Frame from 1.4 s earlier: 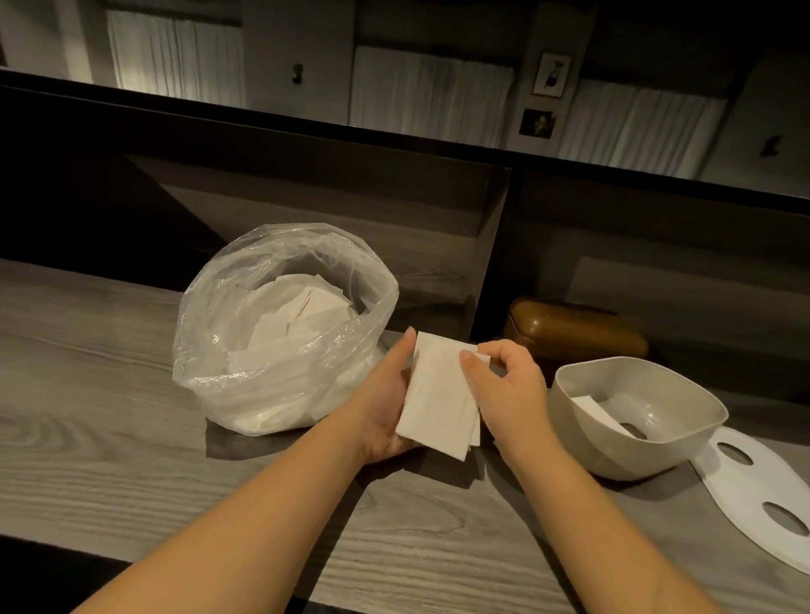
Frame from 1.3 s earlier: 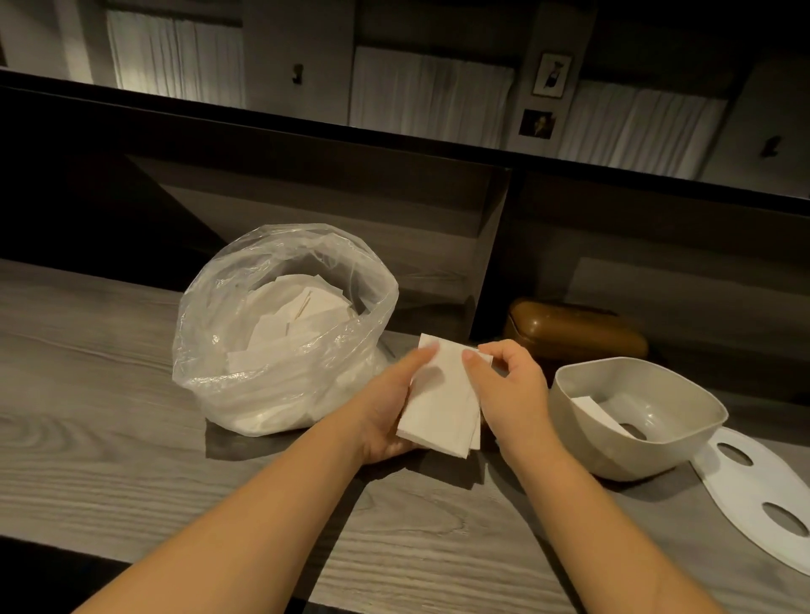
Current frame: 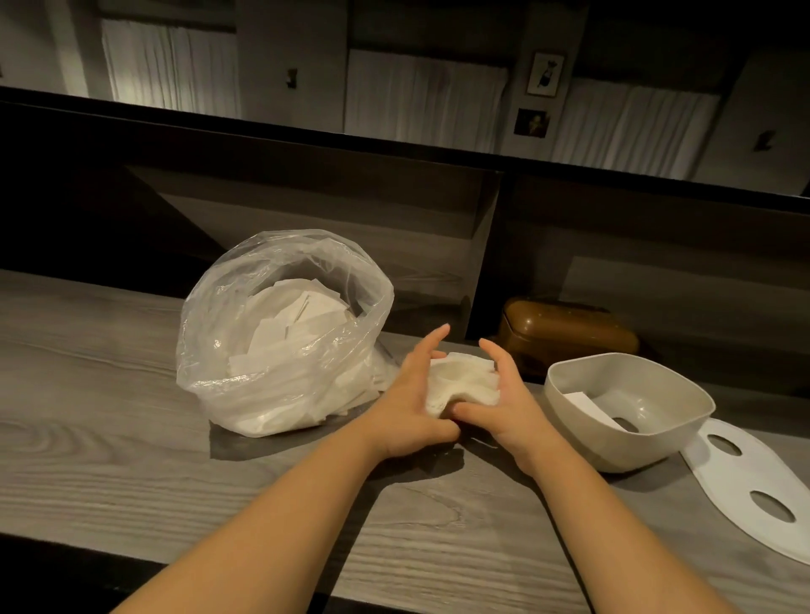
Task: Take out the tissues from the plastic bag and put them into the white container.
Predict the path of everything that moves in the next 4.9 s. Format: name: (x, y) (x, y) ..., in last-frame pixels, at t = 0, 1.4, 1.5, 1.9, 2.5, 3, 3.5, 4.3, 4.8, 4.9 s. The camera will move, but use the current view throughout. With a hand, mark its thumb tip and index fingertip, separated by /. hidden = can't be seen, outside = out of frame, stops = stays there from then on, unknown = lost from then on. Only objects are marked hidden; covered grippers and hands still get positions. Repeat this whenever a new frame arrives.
small stack of white tissues: (461, 381) (472, 345) (489, 341) (573, 308) (612, 365) (568, 398) stops
clear plastic bag of tissues: (283, 335) (283, 335) (283, 335) (283, 335) (283, 335) (283, 335) (283, 335) (304, 343) stops
left hand: (457, 425)/(449, 326) (464, 351)/(434, 305) (475, 341)/(442, 300) (557, 320)/(543, 307) (576, 400)/(564, 403) (545, 387)/(540, 393) (536, 369)/(530, 340) (248, 357)/(249, 316) (241, 336)/(249, 288) (242, 330)/(250, 287)
right hand: (444, 408)/(478, 338) (482, 335)/(498, 287) (493, 330)/(506, 279) (618, 300)/(600, 299) (608, 351)/(607, 346) (558, 378)/(566, 371) (559, 342)/(567, 342) (352, 326)/(359, 334) (288, 317)/(307, 278) (283, 308)/(306, 285)

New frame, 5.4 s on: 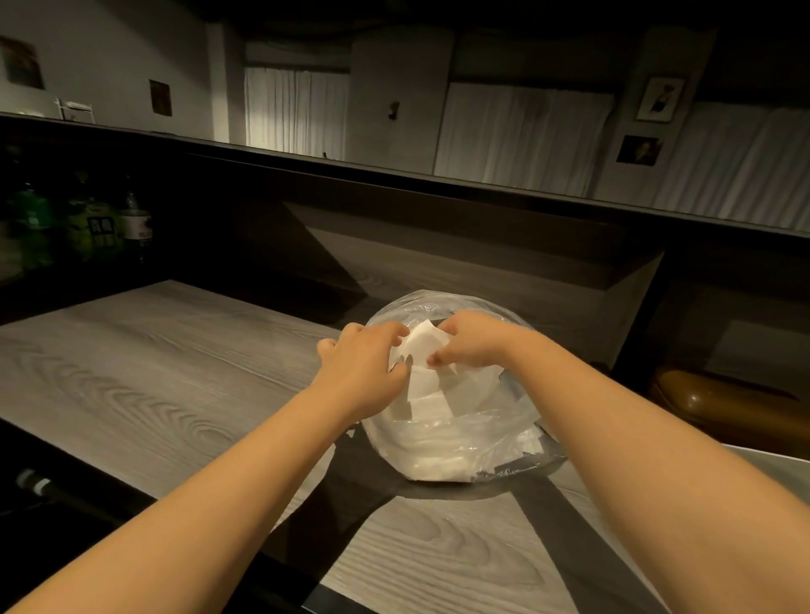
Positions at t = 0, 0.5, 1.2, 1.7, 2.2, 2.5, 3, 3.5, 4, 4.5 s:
bunch of folded white tissues: (428, 352) (561, 252) (584, 452) (564, 421) (622, 478) (612, 491) (614, 483) (597, 437) (580, 422) (631, 417)
left hand: (408, 349)/(407, 320) (456, 285)/(457, 275) (570, 410)/(572, 406) (540, 388)/(537, 372) (600, 434)/(608, 423) (602, 450)/(608, 439) (607, 456)/(616, 436) (580, 403)/(589, 402) (549, 387)/(546, 384) (577, 411)/(574, 392)
right hand: (423, 361)/(425, 353) (585, 241)/(581, 225) (581, 469)/(599, 439) (591, 487)/(602, 457) (648, 452)/(670, 433) (621, 467)/(653, 486) (650, 431)/(647, 447) (630, 432)/(640, 427) (622, 462)/(616, 439) (673, 433)/(670, 406)

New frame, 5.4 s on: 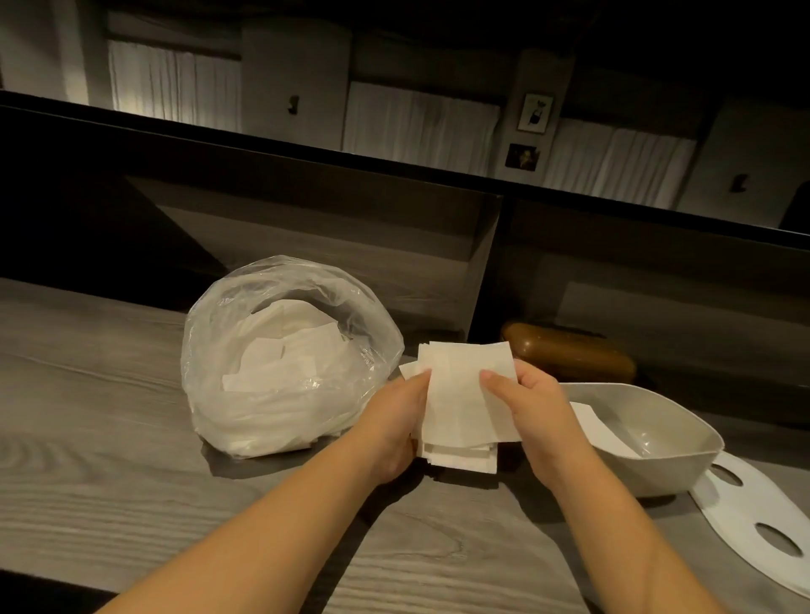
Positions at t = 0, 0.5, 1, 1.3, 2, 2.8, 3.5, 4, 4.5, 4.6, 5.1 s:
left hand: (437, 364)/(448, 366) (464, 405)/(455, 378) (441, 399)/(436, 354) (448, 440)/(443, 343) (433, 412)/(434, 331) (452, 425)/(444, 337) (456, 434)/(450, 343) (443, 433)/(444, 348) (427, 400)/(428, 352) (427, 408)/(430, 364) (436, 411)/(434, 354)
right hand: (480, 363)/(481, 355) (468, 377)/(474, 366) (446, 413)/(477, 368) (447, 427)/(477, 361) (459, 409)/(485, 356) (442, 420)/(479, 356) (439, 434)/(472, 359) (447, 431)/(468, 366) (458, 412)/(473, 381) stops

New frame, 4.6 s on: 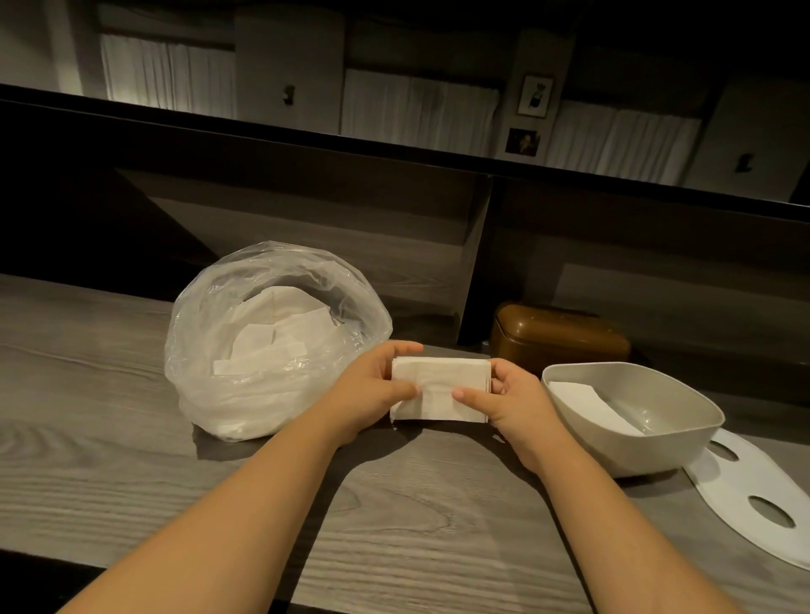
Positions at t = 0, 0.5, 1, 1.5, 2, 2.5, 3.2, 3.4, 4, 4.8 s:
bunch of folded white tissues: (440, 387) (445, 393) (493, 356) (623, 360) (551, 386) (528, 383) stops
large bunch of folded white tissues: hidden hidden hidden hidden hidden hidden hidden hidden (265, 348) (299, 246)
clear plastic bag of tissues: (276, 342) (276, 342) (276, 342) (276, 342) (276, 342) (276, 342) (286, 340) (291, 343) (296, 346) (286, 343)
left hand: (420, 389)/(423, 346) (428, 392)/(425, 336) (483, 353)/(477, 336) (588, 405)/(574, 401) (518, 387)/(512, 383) (504, 381)/(499, 381) (341, 303)/(342, 295) (242, 337)/(259, 308) (219, 330)/(233, 301) (199, 225)/(213, 220)
right hand: (451, 389)/(464, 362) (453, 393)/(465, 363) (491, 340)/(497, 309) (606, 355)/(607, 343) (534, 386)/(547, 370) (513, 345)/(525, 361) (375, 299)/(373, 310) (319, 323)/(297, 321) (275, 359)/(280, 340) (290, 249)/(296, 233)

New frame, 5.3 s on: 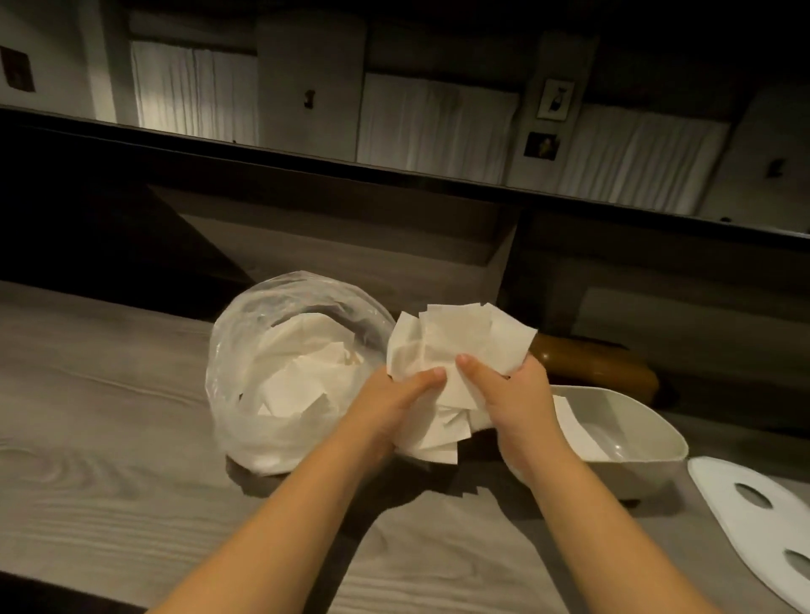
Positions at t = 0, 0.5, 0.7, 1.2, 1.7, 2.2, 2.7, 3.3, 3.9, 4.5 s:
large bunch of folded white tissues: (453, 371) (456, 404) (447, 411) (463, 433) (460, 418) (447, 390) (414, 387) (457, 427) (448, 420) (455, 426)
left hand: (452, 362)/(431, 355) (439, 377)/(435, 377) (435, 372)/(424, 377) (453, 397)/(457, 399) (440, 387)/(446, 389) (427, 365)/(435, 357) (411, 362)/(407, 356) (462, 399)/(457, 393) (459, 399)/(453, 383) (465, 408)/(464, 388)
right hand: (461, 347)/(484, 324) (510, 339)/(500, 334) (549, 329)/(553, 320) (500, 358)/(502, 358) (500, 357)/(493, 365) (486, 359)/(481, 366) (545, 340)/(566, 304) (496, 362)/(505, 366) (457, 385)/(475, 390) (495, 370)/(498, 375)

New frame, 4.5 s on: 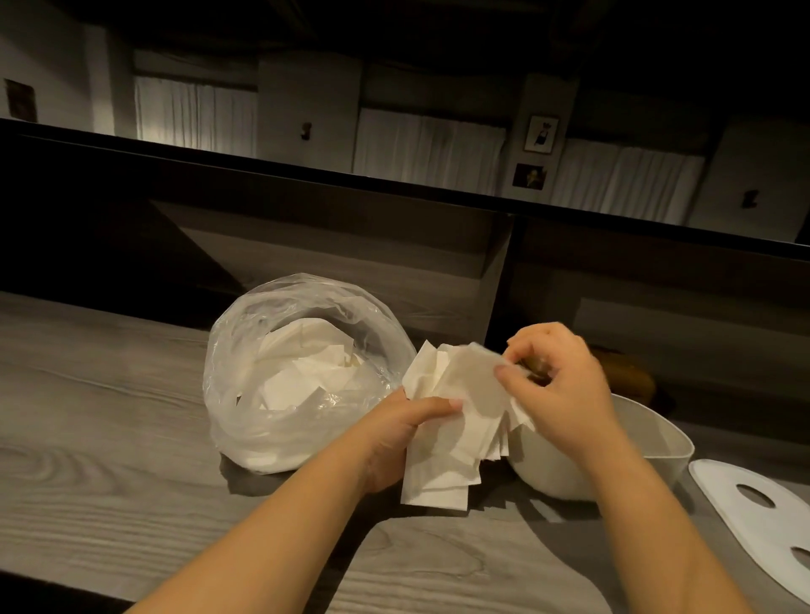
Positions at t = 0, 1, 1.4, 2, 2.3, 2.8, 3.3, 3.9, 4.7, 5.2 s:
large bunch of folded white tissues: (456, 419) (474, 469) (454, 418) (416, 377) (421, 383) (440, 384) (443, 402) (448, 420) (448, 413) (451, 420)
left hand: (466, 400)/(463, 382) (469, 480)/(480, 453) (449, 391)/(454, 389) (410, 349)/(414, 345) (421, 366)/(417, 354) (442, 377)/(438, 358) (447, 391)/(442, 373) (456, 403)/(453, 388) (439, 431)/(437, 372) (445, 424)/(436, 366)
right hand: (495, 362)/(498, 365) (470, 360)/(464, 364) (489, 351)/(483, 363) (449, 436)/(445, 417) (516, 413)/(475, 380) (480, 354)/(485, 376) (566, 323)/(560, 321) (452, 378)/(488, 347) (443, 429)/(470, 376) (442, 433)/(470, 373)

